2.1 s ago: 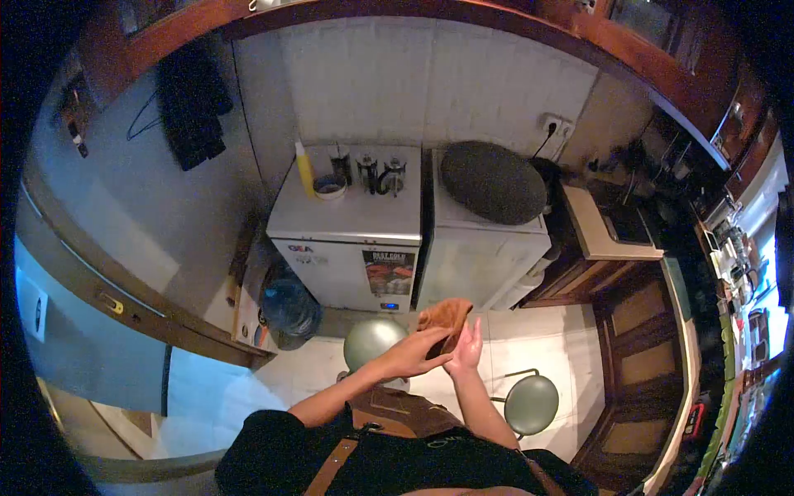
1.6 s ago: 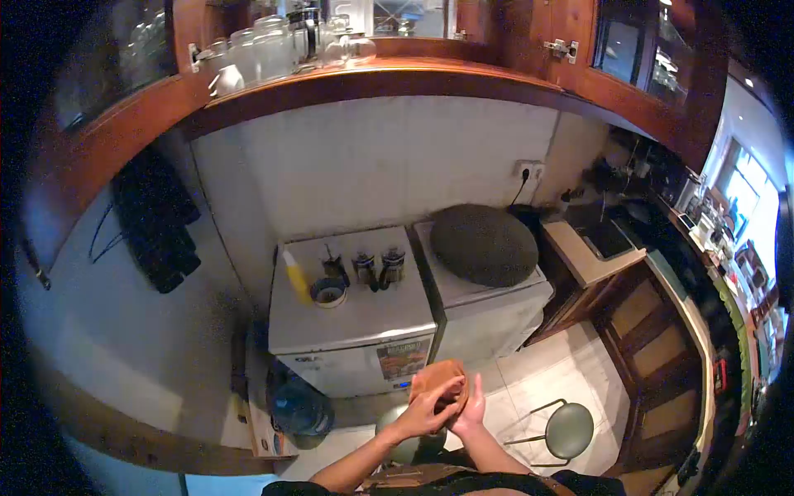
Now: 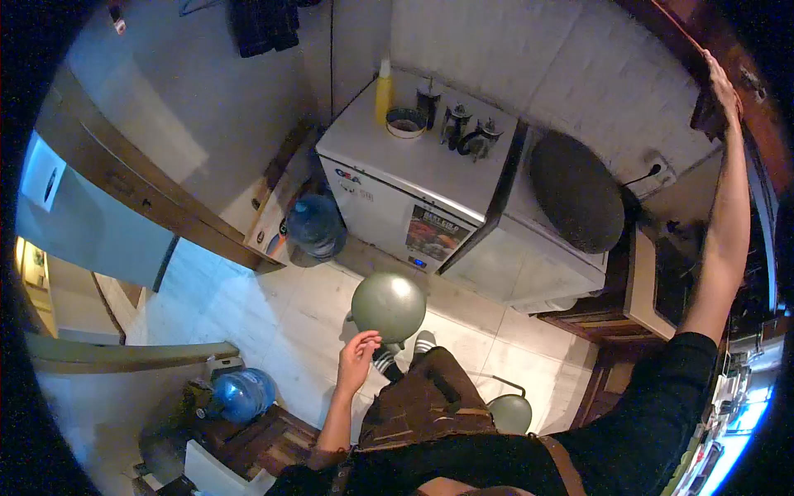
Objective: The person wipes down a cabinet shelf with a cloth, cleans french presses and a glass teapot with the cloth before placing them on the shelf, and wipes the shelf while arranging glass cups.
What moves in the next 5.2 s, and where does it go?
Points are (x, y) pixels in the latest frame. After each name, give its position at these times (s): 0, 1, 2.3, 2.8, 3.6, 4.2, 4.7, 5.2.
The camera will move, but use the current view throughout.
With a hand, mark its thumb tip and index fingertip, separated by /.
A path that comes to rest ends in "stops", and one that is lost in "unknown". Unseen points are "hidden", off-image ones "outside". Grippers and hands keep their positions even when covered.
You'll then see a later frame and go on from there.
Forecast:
brown cloth: (707, 109) (721, 98) (654, 5) (693, 54) (671, 17) (673, 17) (674, 12) outside
glass french press with steel lid: (484, 139) (484, 139) (484, 139) (484, 139) (484, 139) (484, 139) (482, 153) (547, 30)
left hand: (374, 341)/(376, 332) (444, 158)/(450, 153) (441, 22)/(447, 34) (430, 19)/(431, 31) (480, 34)/(480, 47) (475, 155)/(469, 140) (493, 158)/(473, 154) (516, 25)/(500, 37)
right hand: (713, 62)/(713, 44) (696, 44)/(689, 48) outside (660, 18)/(663, 23) (650, 6)/outside (671, 19)/(668, 14) (673, 14)/(669, 10) outside

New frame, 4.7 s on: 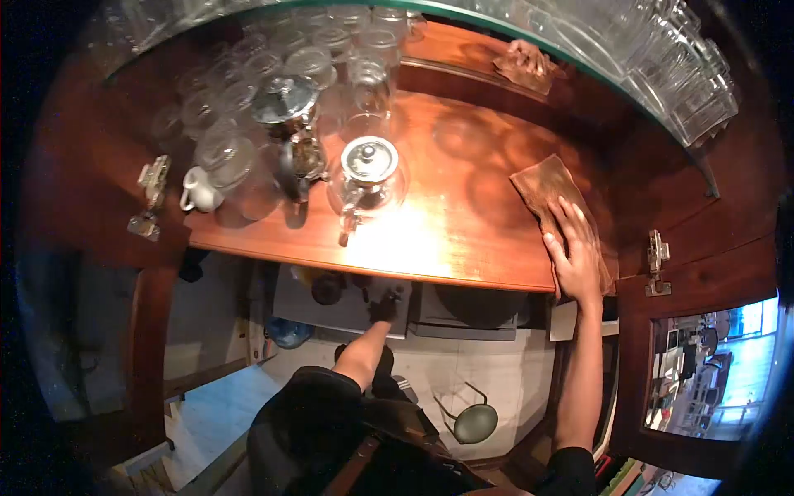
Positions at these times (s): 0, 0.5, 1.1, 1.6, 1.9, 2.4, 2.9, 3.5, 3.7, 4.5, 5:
brown cloth: (558, 217) (476, 270) (336, 389) (371, 383) (370, 389) (327, 416) (355, 386) (349, 386) (363, 393) (349, 370) (322, 394)
glass french press with steel lid: (390, 300) (389, 348) (351, 396) (350, 391) (357, 398) (351, 406) (332, 373) (328, 362) (323, 360) (321, 355) (360, 415)
left hand: (398, 302)/(384, 295) (367, 351)/(360, 362) (318, 405)/(310, 409) (320, 409)/(308, 408) (333, 409)/(320, 408) (329, 410)/(320, 408) (310, 398)/(302, 402) (312, 393)/(304, 399) (300, 389)/(293, 395) (305, 383)/(298, 389) (324, 420)/(311, 422)
right hand: (549, 235)/(555, 205) (476, 283)/(478, 275) (375, 413)/(343, 382) (388, 400)/(380, 384) (392, 399)/(369, 388) (368, 420)/(351, 419) (385, 418)/(363, 405) (352, 415)/(325, 400) (405, 388)/(388, 372) (364, 405)/(333, 392) (386, 422)/(340, 425)

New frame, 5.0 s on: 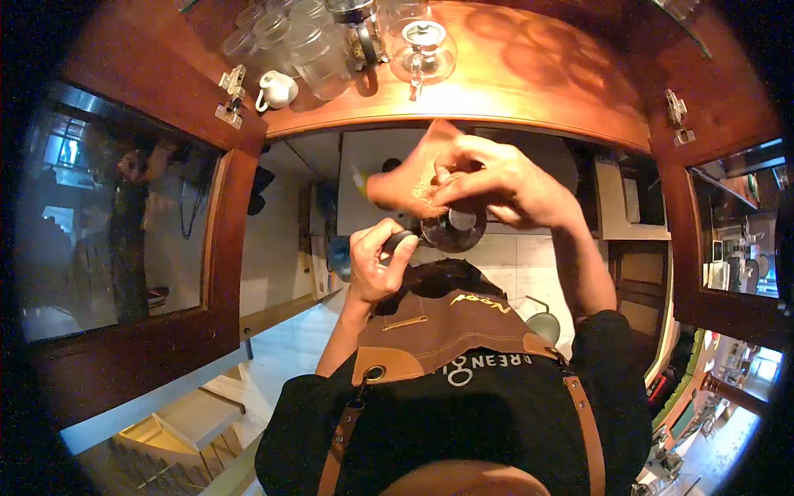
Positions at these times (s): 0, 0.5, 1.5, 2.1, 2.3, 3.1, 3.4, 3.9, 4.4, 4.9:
brown cloth: (419, 177) (431, 177) (427, 176) (453, 182) (480, 166) (469, 208) (447, 191) stops
glass french press with steel lid: (450, 224) (436, 214) (414, 194) (426, 175) (424, 186) (358, 228) (379, 235) (468, 194) (541, 124) (610, 33)
left hand: (416, 237)/(402, 247) (402, 237)/(391, 246) (404, 211)/(393, 223) (402, 207)/(397, 223) (392, 218)/(386, 234) (338, 246)/(343, 264) (349, 255)/(352, 270) (432, 206)/(428, 217) (495, 84)/(502, 98) (598, 10)/(595, 24)
right hand: (478, 208)/(439, 201) (478, 194)/(448, 181) (469, 223)/(449, 206) (467, 222)/(449, 206) (506, 169)/(497, 157) (471, 195)/(474, 196) (442, 197)/(444, 192) (476, 236)/(483, 156) (559, 195)/(586, 136) (532, 261)/(549, 251)

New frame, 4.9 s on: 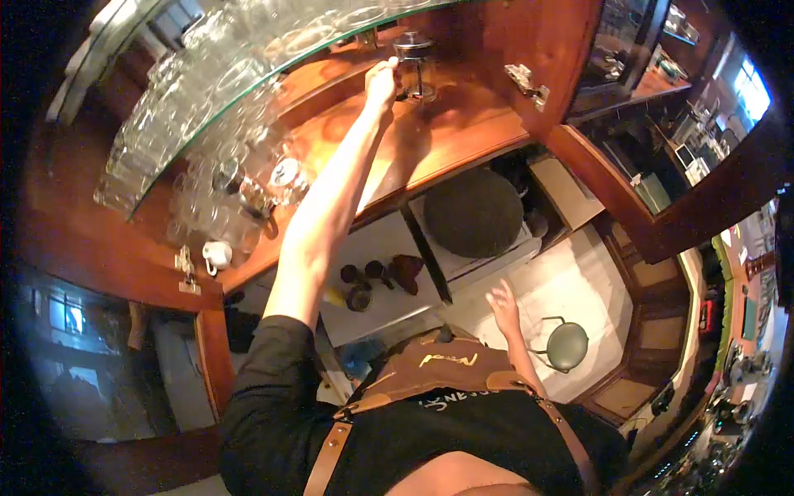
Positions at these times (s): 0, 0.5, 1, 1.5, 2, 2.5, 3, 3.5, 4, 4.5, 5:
glass french press with steel lid: (416, 67) (442, 57) (448, 62) (450, 61) (457, 58) (455, 53) (453, 52) (453, 56) (444, 56) (447, 40) (446, 45)
left hand: (394, 56)/(399, 70) (415, 39)/(425, 47) (423, 33)/(424, 35) (425, 50)/(424, 38) (428, 44)/(422, 37) (464, 58)/(436, 44) (457, 50)/(429, 46) (424, 52)/(414, 50) (445, 64)/(429, 66) (474, 50)/(457, 52) (490, 68)/(468, 60)
right hand: (487, 297)/(501, 279) (512, 385)/(517, 386) (511, 377)/(526, 368) (517, 365)/(527, 362) (518, 368)/(529, 367) (519, 366)/(531, 366) (520, 367)/(527, 369) (520, 365)/(526, 367) (522, 358)/(528, 359) (526, 354)/(532, 355) (530, 347)/(536, 347)

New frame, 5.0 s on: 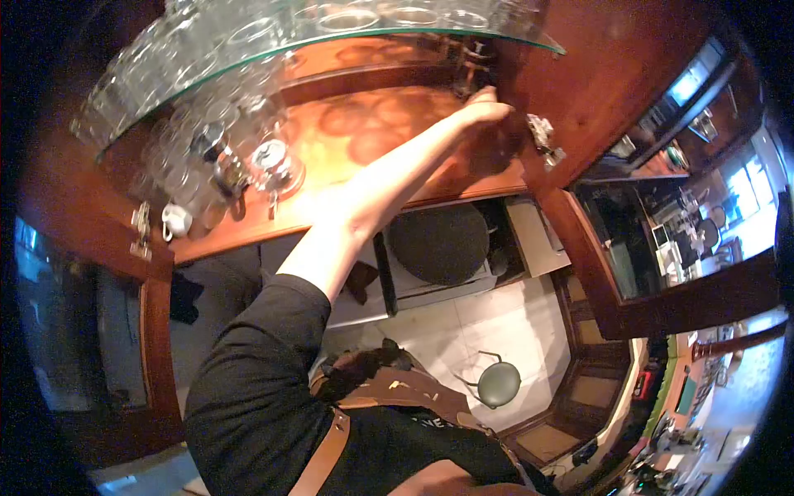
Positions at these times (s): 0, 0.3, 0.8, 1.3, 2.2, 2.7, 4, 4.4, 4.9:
brown cloth: (361, 280) (361, 280) (361, 280) (361, 280) (392, 348) (310, 311) (246, 350) (243, 322) (258, 368)
glass french press with steel lid: (329, 271) (329, 271) (329, 271) (335, 297) (324, 337) (307, 326) (272, 350) (268, 331) (263, 310)
left hand: (511, 110)/(491, 93) (467, 296)/(488, 277) (345, 297)/(336, 294) (347, 298)/(343, 291) (323, 358)/(320, 358) (293, 342)/(291, 352) (275, 359)/(265, 367) (261, 347)/(258, 360) (256, 334)/(256, 353)
right hand: (467, 383)/(472, 383) (469, 368)/(475, 366) (474, 391)/(480, 386) (410, 343)/(415, 336) (411, 342)/(405, 337) (350, 330)/(331, 300) (292, 344)/(272, 341) (289, 317)/(261, 296) (309, 379)/(289, 365)

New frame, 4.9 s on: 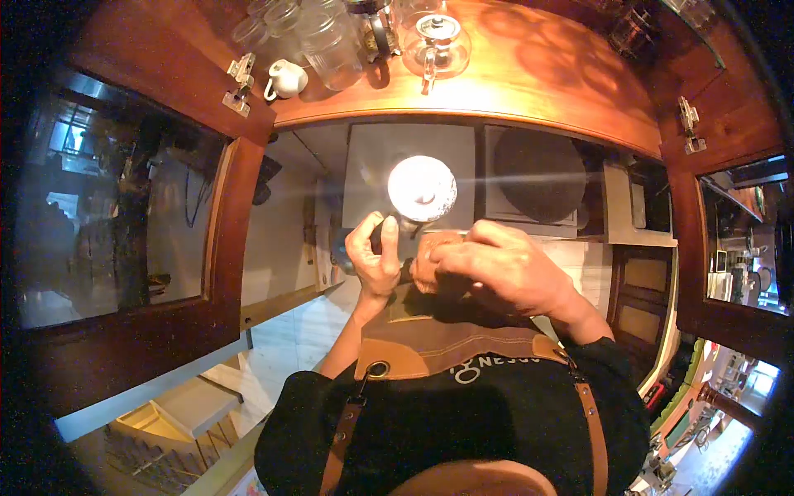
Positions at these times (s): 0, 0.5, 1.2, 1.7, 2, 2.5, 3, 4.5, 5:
brown cloth: (437, 263) (466, 214) (486, 176) (470, 181) (456, 196) (451, 175) (521, 152) (446, 256) (476, 188)
glass french press with steel lid: (422, 191) (426, 194) (437, 204) (450, 216) (446, 216) (432, 207) (453, 198) (431, 174) (412, 145)
left hand: (392, 219)/(380, 243) (400, 222)/(386, 243) (408, 227)/(391, 248) (424, 232)/(405, 247) (426, 228)/(410, 244) (419, 216)/(405, 230) (415, 204)/(409, 229) (373, 178)/(393, 196) (348, 162)/(379, 165)
right hand: (469, 285)/(450, 264) (484, 224)/(474, 199) (509, 185)/(492, 170) (497, 221)/(476, 202) (473, 226)/(465, 213) (464, 238)/(450, 223) (535, 181)/(523, 153) (471, 297)/(445, 279) (482, 242)/(463, 223)

